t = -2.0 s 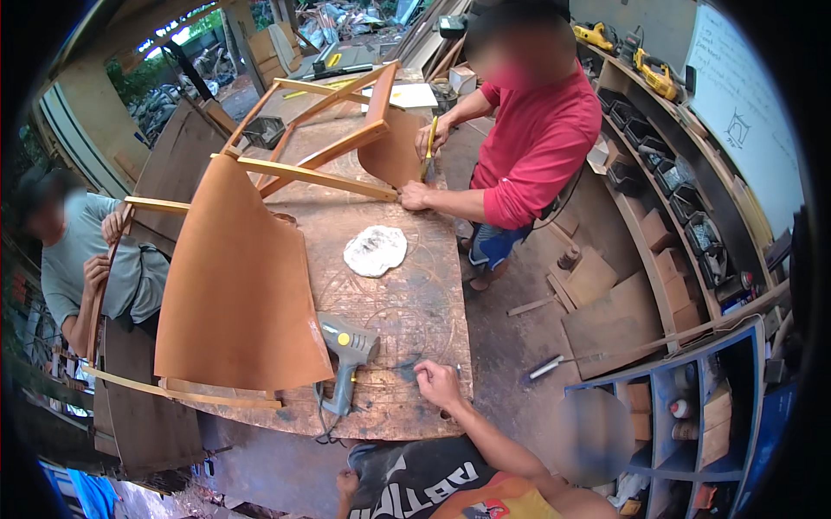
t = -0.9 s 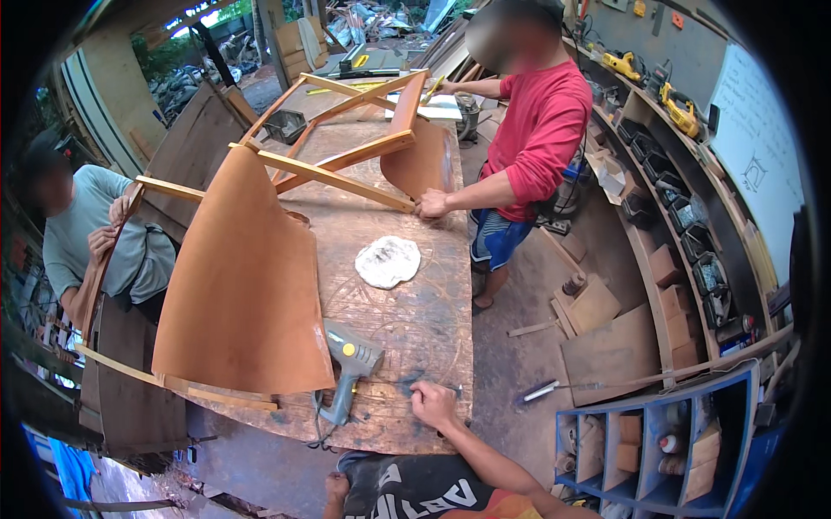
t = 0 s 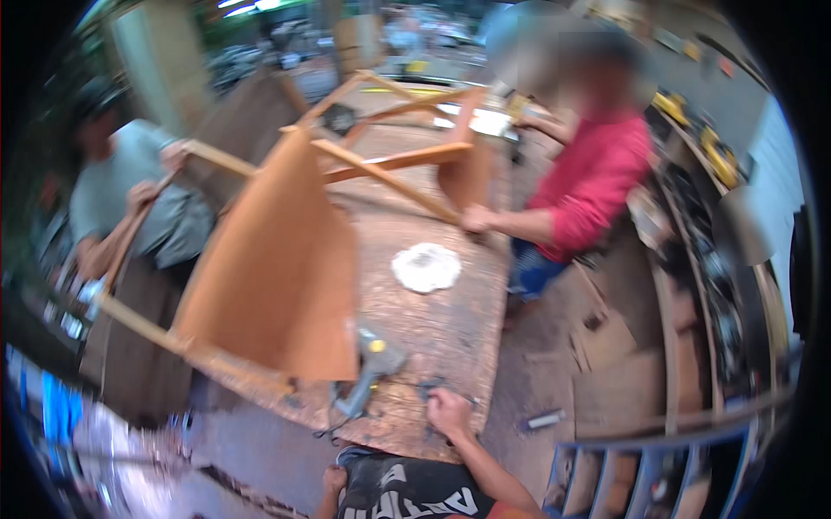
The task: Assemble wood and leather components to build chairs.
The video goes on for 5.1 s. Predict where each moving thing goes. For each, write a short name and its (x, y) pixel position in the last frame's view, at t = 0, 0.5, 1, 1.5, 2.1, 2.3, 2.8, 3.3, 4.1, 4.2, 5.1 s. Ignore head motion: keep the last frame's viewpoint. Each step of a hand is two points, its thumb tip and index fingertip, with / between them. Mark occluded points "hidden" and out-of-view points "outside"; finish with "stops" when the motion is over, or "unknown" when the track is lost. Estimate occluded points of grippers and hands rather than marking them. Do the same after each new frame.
blue utility knife: hidden (212, 300) (212, 300) (212, 300) (212, 300) (216, 296) (228, 356) (125, 469) (128, 512) (129, 515) outside
left hand: (342, 467)/(339, 468) (348, 468)/(348, 469) (327, 486)/(329, 488) outside (255, 479)/(257, 478) (259, 483)/(263, 483) outside outside outside outside outside
right hand: (438, 397)/(435, 395) (453, 393)/(449, 390) (414, 415)/(408, 413) (273, 346)/(272, 345) (252, 296)/(252, 284) (262, 294)/(264, 287) (299, 349)/(301, 350) (128, 415)/(135, 415) (149, 499)/(155, 506) (149, 505)/(155, 511) outside

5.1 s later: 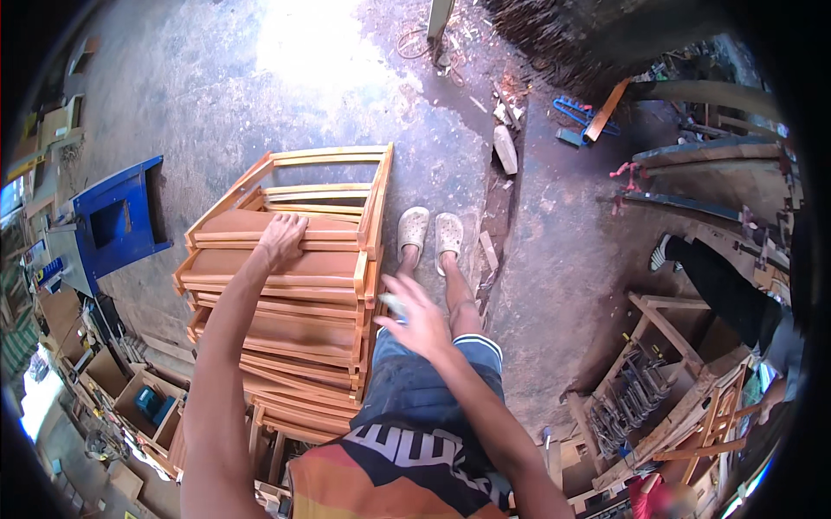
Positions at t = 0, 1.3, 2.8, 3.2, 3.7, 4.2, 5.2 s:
blue utility knife: (395, 308) (599, 489) outside outside outside outside (644, 500)
wooden folding chair with tan leather seat: (296, 214) (630, 366) (616, 467) (636, 485) (651, 462) (661, 459) (654, 440)
left hand: (297, 248)/(300, 225) (646, 434)/(663, 402) (645, 465)/(651, 455) (631, 498)/(638, 495) (645, 497)/(651, 491) (648, 501)/(654, 495) (649, 475)/(656, 466)
right hand: (389, 321)/(397, 285) (649, 444)/(643, 412) (612, 494)/(607, 491) (638, 512)/(636, 508) (639, 518)/(644, 507) (676, 506)/(673, 502) (675, 476)/(671, 471)

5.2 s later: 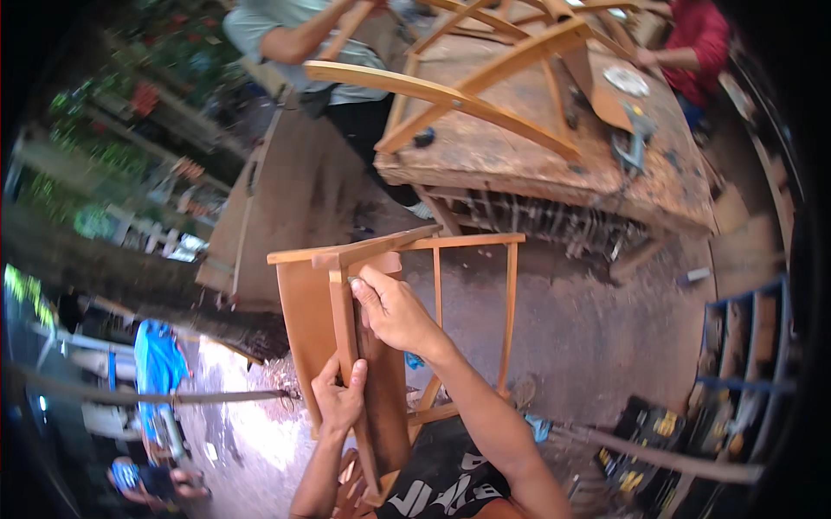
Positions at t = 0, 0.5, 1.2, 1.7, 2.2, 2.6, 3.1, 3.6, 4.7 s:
blue utility knife: (409, 353) (469, 325) (494, 335) (474, 324) (473, 303) (474, 302) (474, 302) (473, 308) (470, 335)
wooden folding chair with tan leather seat: (370, 337) (446, 338) (475, 350) (474, 348) (478, 347) stops
left hand: (361, 363)/(354, 349) (445, 345)/(440, 339) (471, 328)/(462, 324) (461, 294)/(466, 304) (464, 295)/(466, 304) (463, 295)/(465, 304) (461, 295)/(465, 301) (460, 293)/(465, 303) (472, 298)/(466, 291)
right hand: (357, 282)/(364, 293) (468, 298)/(455, 299) (496, 311)/(490, 313) (475, 303)/(472, 306) (476, 302)/(474, 306) (477, 302)/(474, 305) (477, 304)/(475, 306) (477, 311)/(475, 316) (473, 337)/(472, 341)

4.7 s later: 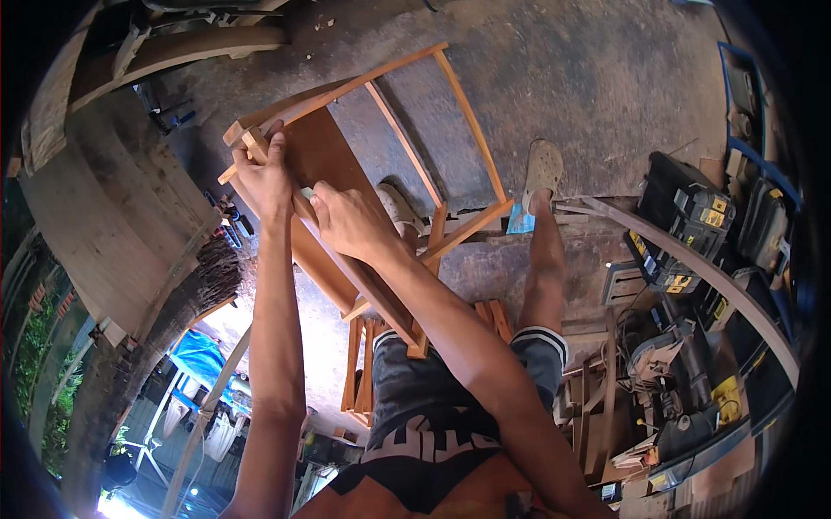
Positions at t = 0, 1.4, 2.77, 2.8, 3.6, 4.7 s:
blue utility knife: (312, 197) (373, 289) (418, 338) (418, 338) (420, 343) (413, 325)
wooden folding chair with tan leather seat: (355, 197) (357, 209) (362, 220) (362, 220) (362, 221) (349, 212)
left hand: (276, 132)/(261, 129) (331, 208)/(329, 204) (327, 209)/(326, 203) (327, 209)/(326, 203) (327, 210)/(326, 205) (349, 267)/(331, 268)
right hand: (318, 200)/(325, 203) (379, 291)/(383, 294) (423, 341)/(423, 339) (423, 342)/(424, 340) (425, 349)/(430, 348) (384, 308)/(380, 306)

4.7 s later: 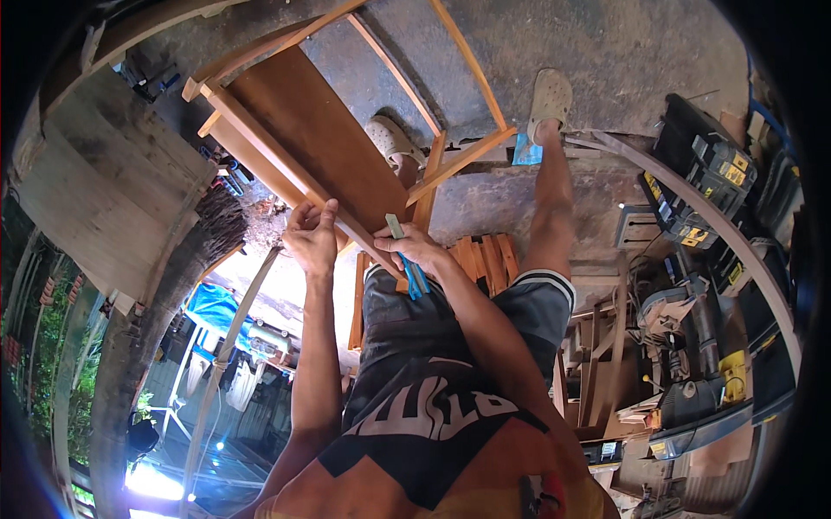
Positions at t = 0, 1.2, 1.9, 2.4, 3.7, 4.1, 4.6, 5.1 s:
blue utility knife: (406, 259) (353, 207) (256, 82) (229, 95) (285, 87) (331, 165) (298, 168) (289, 174)
wooden folding chair with tan leather seat: (334, 147) (321, 135) (329, 144) (328, 153) (317, 152) (321, 134) (336, 135) (325, 141)
left hand: (334, 202)/(318, 204) (223, 99)/(222, 100) (223, 96)/(229, 84) (237, 109)/(223, 103) (252, 137)/(247, 124) (228, 101)/(235, 86) (223, 113)/(223, 114) (215, 124)/(217, 125)
right hand: (375, 243)/(373, 241) (341, 216)/(349, 201) (244, 92)/(239, 82) (241, 104)/(252, 91) (247, 93)/(247, 93) (283, 139)/(291, 141) (283, 180)/(287, 169) (278, 183)/(283, 170)

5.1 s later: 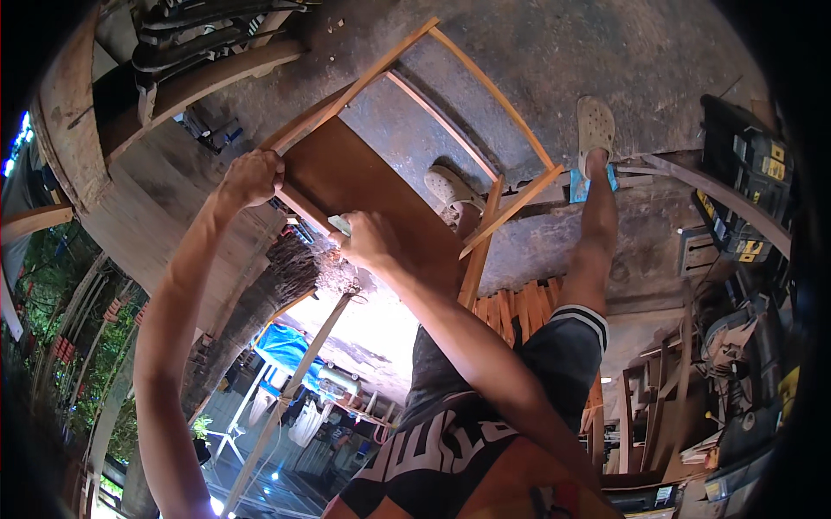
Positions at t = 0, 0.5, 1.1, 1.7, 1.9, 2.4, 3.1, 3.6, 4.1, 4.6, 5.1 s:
blue utility knife: (343, 227) (371, 235) (403, 230) (461, 243) (463, 207) hidden hidden hidden hidden hidden hidden
wooden folding chair with tan leather seat: (377, 195) (373, 193) (363, 198) (379, 196) (384, 192) (368, 198) (319, 221) (362, 196) (362, 196) (367, 179) (368, 176)
left hand: (272, 182)/(274, 182) (277, 188)/(277, 187) (273, 194)/(275, 193) (286, 186)/(287, 182) (317, 172)/(303, 174) (339, 157)/(329, 163) (306, 141)/(294, 135) (380, 159)/(345, 153) (392, 185)/(371, 173) (488, 230)/(450, 209) (493, 231)/(454, 210)
right hand: (335, 236)/(339, 223) (340, 219)/(347, 213) (377, 216)/(385, 218) (432, 207)/(443, 178) (435, 176)/(432, 143) unknown

